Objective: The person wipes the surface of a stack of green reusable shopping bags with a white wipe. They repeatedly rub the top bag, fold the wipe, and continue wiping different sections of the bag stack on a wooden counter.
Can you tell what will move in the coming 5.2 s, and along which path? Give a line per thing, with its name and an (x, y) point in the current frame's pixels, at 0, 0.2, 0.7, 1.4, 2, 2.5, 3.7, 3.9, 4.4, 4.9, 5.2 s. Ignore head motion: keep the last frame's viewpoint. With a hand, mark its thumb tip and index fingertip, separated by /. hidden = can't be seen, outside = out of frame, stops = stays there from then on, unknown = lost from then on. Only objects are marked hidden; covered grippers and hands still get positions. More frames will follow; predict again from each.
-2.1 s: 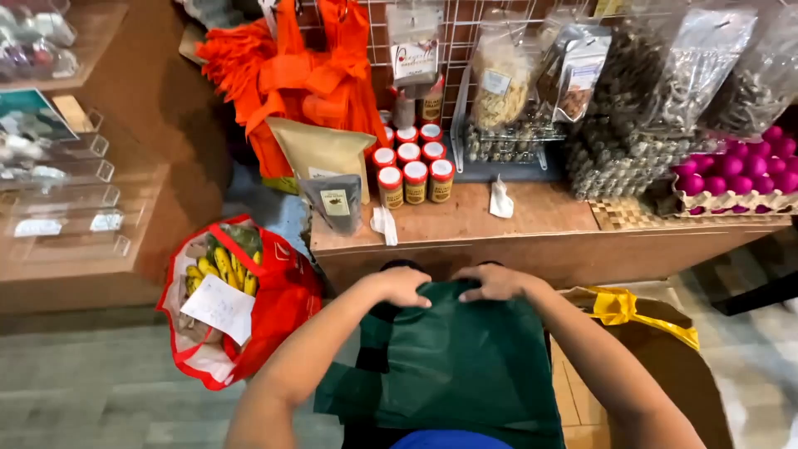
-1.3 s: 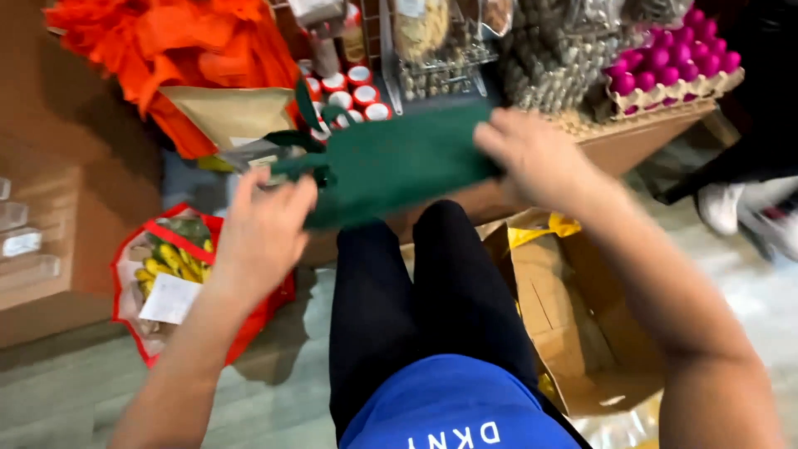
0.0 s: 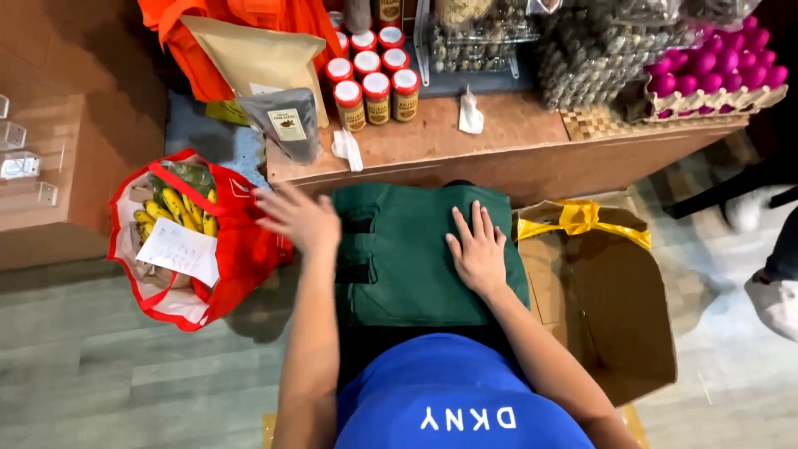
left hand: (323, 199)/(275, 181) (384, 195)/(335, 155) (417, 214)/(405, 192) (421, 213)/(406, 188) (386, 2)/(379, 57) outside outside outside outside (392, 163)/(363, 101) (409, 231)/(391, 201)

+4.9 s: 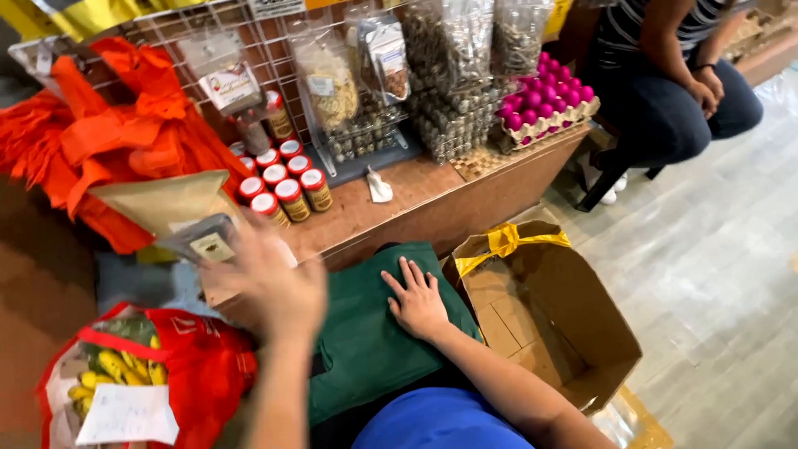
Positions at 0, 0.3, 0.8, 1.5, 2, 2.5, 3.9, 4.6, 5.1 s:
stack of green reusable shopping bags: (372, 327) (372, 326) (380, 325) (381, 325) (374, 326) (377, 326) (357, 333) (363, 331) (341, 341)
white wipe: (379, 187) (379, 187) (379, 187) (373, 195) (398, 260) (453, 227) hidden (311, 328) (332, 292)
left hand: (304, 252)/(258, 212) (354, 305)/(329, 283) (351, 281)/(336, 270) (344, 278)/(339, 272) (333, 279)/(322, 270) (350, 270)/(322, 251) (247, 303)/(224, 278) (306, 333)/(293, 307) (303, 294)/(313, 270)
right hand: (390, 301)/(383, 274) (391, 301)/(383, 274) (384, 185)/(383, 179) (381, 210)/(375, 194) (401, 263)/(399, 244) (453, 224)/(456, 211) (390, 272)/(393, 248) (392, 273)/(392, 248) (307, 317)/(282, 285)

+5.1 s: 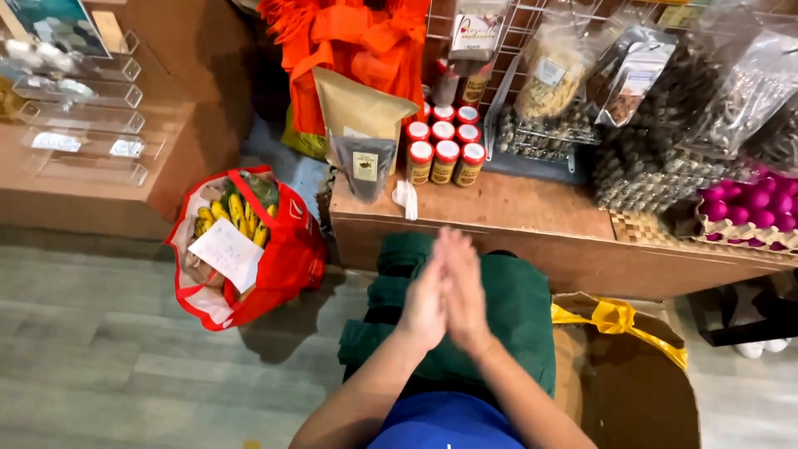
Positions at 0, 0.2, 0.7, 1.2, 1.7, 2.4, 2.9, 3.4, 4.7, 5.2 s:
stack of green reusable shopping bags: (459, 318) (459, 318) (454, 324) (459, 320) (455, 314) (454, 315) (457, 312) (445, 313) stops
white wipe: (461, 270) (493, 261) (412, 268) (432, 256) (512, 267) (450, 250) (538, 300) (471, 272) (415, 333) (323, 305)
left hand: (440, 257)/(456, 240) (487, 235)/(510, 232) (442, 280)/(435, 250) (425, 271)/(424, 241) (427, 266)/(423, 239) (425, 265)/(421, 239) (428, 265)/(420, 241) (488, 277)/(488, 253) (401, 349)/(413, 308) (323, 300)/(315, 278)
right hand: (448, 282)/(438, 240) (511, 231)/(492, 228) (426, 254)/(420, 243) (430, 252)/(430, 235) (516, 265)/(509, 243) (467, 263)/(448, 240) (554, 327)/(537, 300) (521, 309)/(522, 263) (503, 302)/(510, 277) (496, 299)/(498, 273)

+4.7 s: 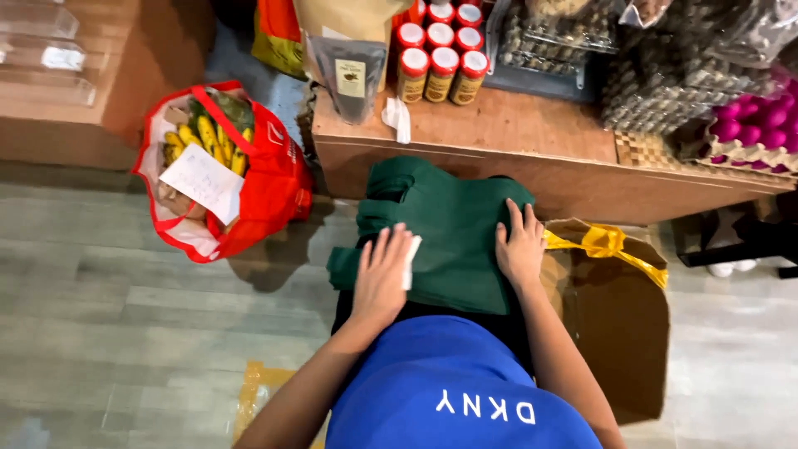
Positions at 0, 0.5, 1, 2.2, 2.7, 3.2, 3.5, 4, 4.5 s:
stack of green reusable shopping bags: (436, 237) (439, 239) (449, 243) (445, 241) (443, 243) (443, 243) (446, 246) (451, 240) (454, 240)
white wipe: (410, 259) (312, 234) (451, 203) (510, 218) (437, 235) (502, 220) (422, 238) (465, 268) (523, 275)
left hand: (396, 276)/(408, 234) (311, 228)/(301, 205) (436, 230)/(431, 172) (418, 229)/(412, 194) (413, 228)/(411, 194) (421, 225)/(410, 194) (407, 225)/(407, 195) (414, 224)/(408, 194) (416, 223)/(408, 194)
right hand: (501, 227)/(509, 200) (496, 223)/(500, 195) (481, 186)/(466, 184) (514, 227)/(519, 223) (438, 242)/(435, 228) (508, 231)/(511, 208) (424, 243)/(421, 233) (459, 279)/(474, 270) (522, 284)/(531, 286)

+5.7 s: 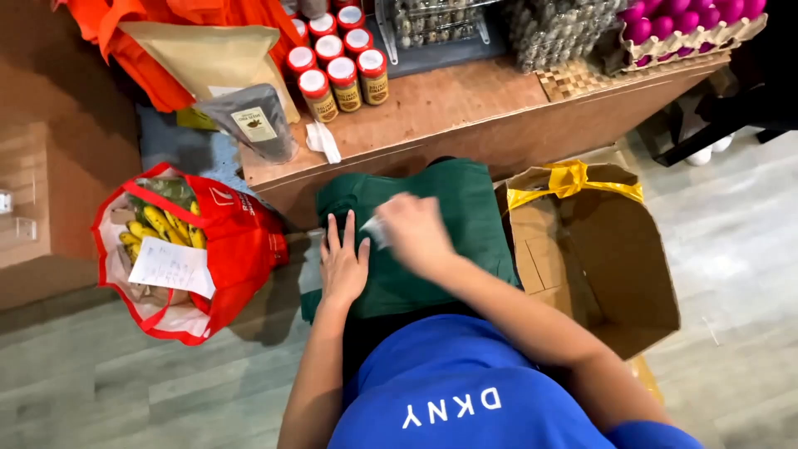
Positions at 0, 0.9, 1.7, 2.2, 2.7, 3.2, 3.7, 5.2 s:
stack of green reusable shopping bags: (411, 243) (402, 242) (392, 247) (399, 243) (397, 243) (405, 241) (398, 241) (403, 246)
white wipe: (374, 229) (409, 192) (399, 225) (403, 281) (325, 313) (325, 300) (390, 275) (383, 275)
left hand: (365, 242)/(351, 214) (366, 241)/(350, 214) (382, 230)/(390, 205) (380, 286)/(383, 254) (320, 321)/(326, 305) (292, 313)/(295, 286) (414, 296)/(400, 247) outside
right hand: (390, 226)/(383, 217) (419, 191)/(412, 177) (402, 264)/(389, 242) (446, 235)/(441, 205) stops

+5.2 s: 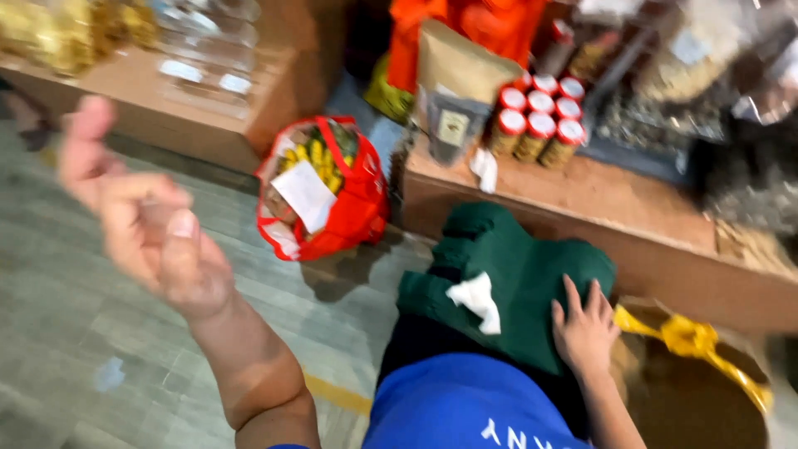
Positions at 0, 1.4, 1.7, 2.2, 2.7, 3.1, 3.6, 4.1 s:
stack of green reusable shopping bags: (511, 287) (510, 283) (511, 282) (509, 285) (510, 284) (511, 281) (545, 282) (514, 289)
white wipe: (478, 299) (461, 232) (502, 273) (447, 230) (507, 225) (438, 220) (533, 233) (508, 238)
left hand: (185, 220)/(187, 203) (461, 218)/(474, 200) (503, 266)/(519, 252) (444, 230)/(458, 204) (504, 218)/(509, 207) (435, 214)/(445, 206) (534, 232)/(537, 185) (498, 233)/(500, 209)
right hand: (554, 306)/(568, 279) (556, 301)/(567, 277) (557, 304)/(568, 278) (557, 304)/(567, 277) (558, 303)/(569, 275) (556, 302)/(567, 276) (531, 225)/(527, 205) (517, 248)/(520, 234)

